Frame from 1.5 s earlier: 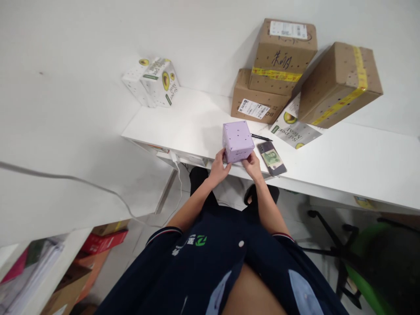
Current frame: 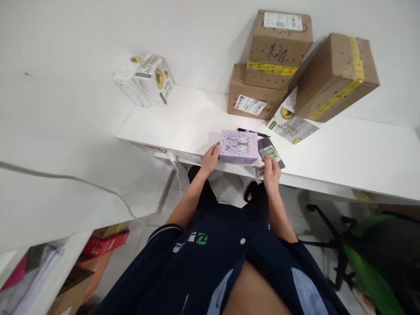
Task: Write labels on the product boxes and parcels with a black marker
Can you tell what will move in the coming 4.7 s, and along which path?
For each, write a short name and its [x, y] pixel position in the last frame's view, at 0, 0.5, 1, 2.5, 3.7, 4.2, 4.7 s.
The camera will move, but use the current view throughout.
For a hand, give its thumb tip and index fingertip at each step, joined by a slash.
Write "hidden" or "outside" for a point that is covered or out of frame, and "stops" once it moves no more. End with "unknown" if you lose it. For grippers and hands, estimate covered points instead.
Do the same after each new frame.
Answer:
left hand: [219, 145]/[220, 142] [223, 150]/[220, 137] [222, 156]/[219, 147] [230, 157]/[219, 142] [232, 150]/[229, 141] stops
right hand: [267, 158]/[263, 158] [251, 155]/[252, 146] [248, 159]/[251, 154] [264, 134]/[263, 133] [242, 134]/[242, 135] stops

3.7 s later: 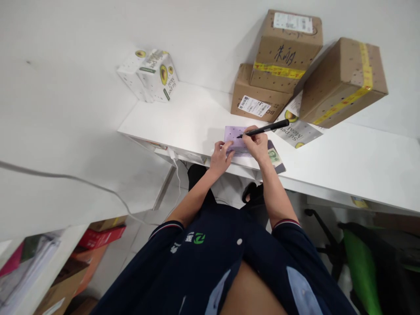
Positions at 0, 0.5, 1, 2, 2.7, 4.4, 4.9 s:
black marker: [264, 129] [259, 129] [261, 129] [256, 161] [255, 155] stops
smartphone with banknote in case: [275, 157] [275, 157] [275, 157] [275, 157] [276, 167] [236, 165] [236, 162]
left hand: [234, 152]/[231, 142] [234, 152]/[231, 142] [234, 152]/[231, 142] [226, 147]/[223, 138] [228, 149]/[224, 138] unknown
right hand: [244, 136]/[244, 137] [241, 138]/[242, 138] [243, 137]/[243, 138] [255, 156]/[259, 160] [271, 173]/[283, 165] [249, 153]/[229, 149] [248, 154]/[226, 150]

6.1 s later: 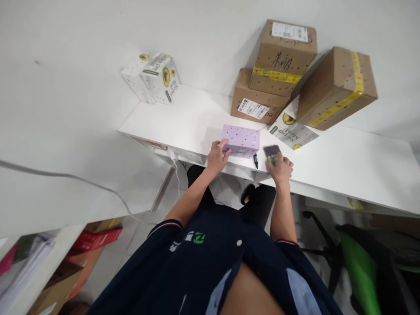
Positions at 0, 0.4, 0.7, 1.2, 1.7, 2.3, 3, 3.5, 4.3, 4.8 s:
lilac patterned box: [241, 141] [240, 140] [235, 137] [246, 115] stops
white avocado Super Meal box: [162, 78] [162, 78] [162, 78] [162, 78] [164, 74] [186, 89] [222, 141] [222, 138] [226, 145] [225, 145]
left hand: [230, 150]/[226, 141] [230, 150]/[226, 140] [224, 148]/[219, 135] [195, 127]/[188, 119] [167, 78]/[139, 64] [191, 102]/[184, 91] [211, 150]/[196, 131] [215, 153]/[201, 134] [205, 143]/[209, 140] [206, 144]/[206, 138]
right hand: [269, 161]/[278, 153] [243, 150]/[253, 126] [239, 150]/[245, 125] [258, 123]/[263, 114] [231, 152]/[230, 153] [232, 152]/[230, 154] [240, 150]/[238, 151] [236, 152]/[240, 141] [246, 155]/[244, 152] [245, 156]/[243, 149]

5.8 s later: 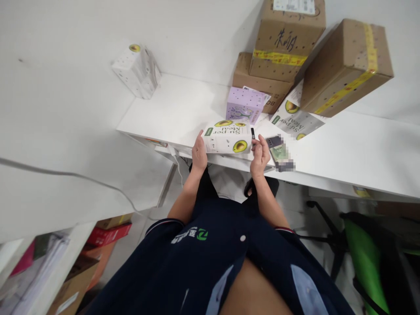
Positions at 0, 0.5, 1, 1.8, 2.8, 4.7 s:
black marker: [253, 135] [253, 135] [253, 135] [253, 135] [252, 137] [272, 142]
white avocado Super Meal box: [228, 137] [230, 136] [230, 126] [229, 134] [233, 134] [235, 134]
left hand: [197, 137]/[204, 130] [209, 135]/[206, 123] unknown
right hand: [258, 146]/[258, 135] [252, 144]/[252, 134] [241, 142]/[244, 133] [252, 141]/[249, 138] [244, 133]/[244, 131] [271, 138]/[270, 128]

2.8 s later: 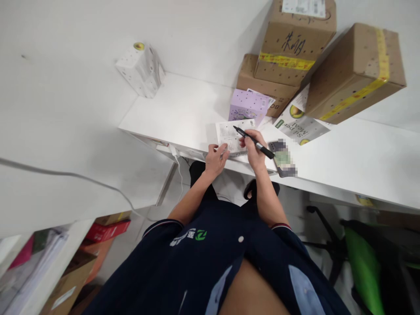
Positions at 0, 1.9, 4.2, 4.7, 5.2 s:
black marker: [255, 143] [275, 147] [256, 159] stops
smartphone with banknote in case: [283, 158] [283, 158] [228, 158] [226, 158] [236, 158]
white avocado Super Meal box: [235, 137] [238, 137] hidden hidden [239, 126]
right hand: [247, 137]/[246, 135] [274, 143]/[273, 132] [239, 152]/[222, 154] [239, 150]/[222, 152] [248, 151]/[231, 149]

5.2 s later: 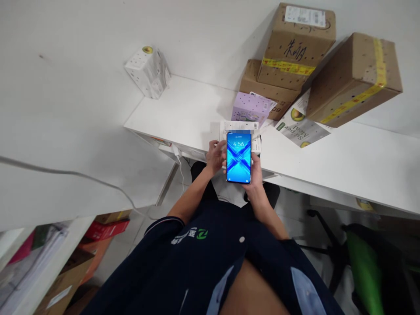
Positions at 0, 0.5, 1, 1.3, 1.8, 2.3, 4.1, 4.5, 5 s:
smartphone with banknote in case: [239, 157] [296, 154] [296, 161] stops
white avocado Super Meal box: [241, 128] [240, 138] [240, 139] [240, 138] [235, 140] [208, 132] [231, 86] stops
white avocado Super Meal box: [148, 73] [148, 73] [148, 73] [148, 73] [148, 73] [148, 73] [153, 72] [202, 116] [239, 136]
left hand: [226, 148]/[225, 143] [227, 148]/[226, 142] [227, 148]/[226, 142] [226, 148]/[225, 141] [217, 152]/[213, 143] [203, 145]/[187, 132] [162, 78]/[146, 70] [208, 133]/[197, 122] [241, 161]/[233, 144]
right hand: [250, 151]/[234, 149] [289, 161]/[298, 157] [283, 155]/[290, 151] [258, 142]/[256, 142] [250, 150]/[253, 143] [235, 148]/[236, 141] [238, 152]/[235, 150] [240, 151]/[237, 149] [247, 150]/[244, 146]

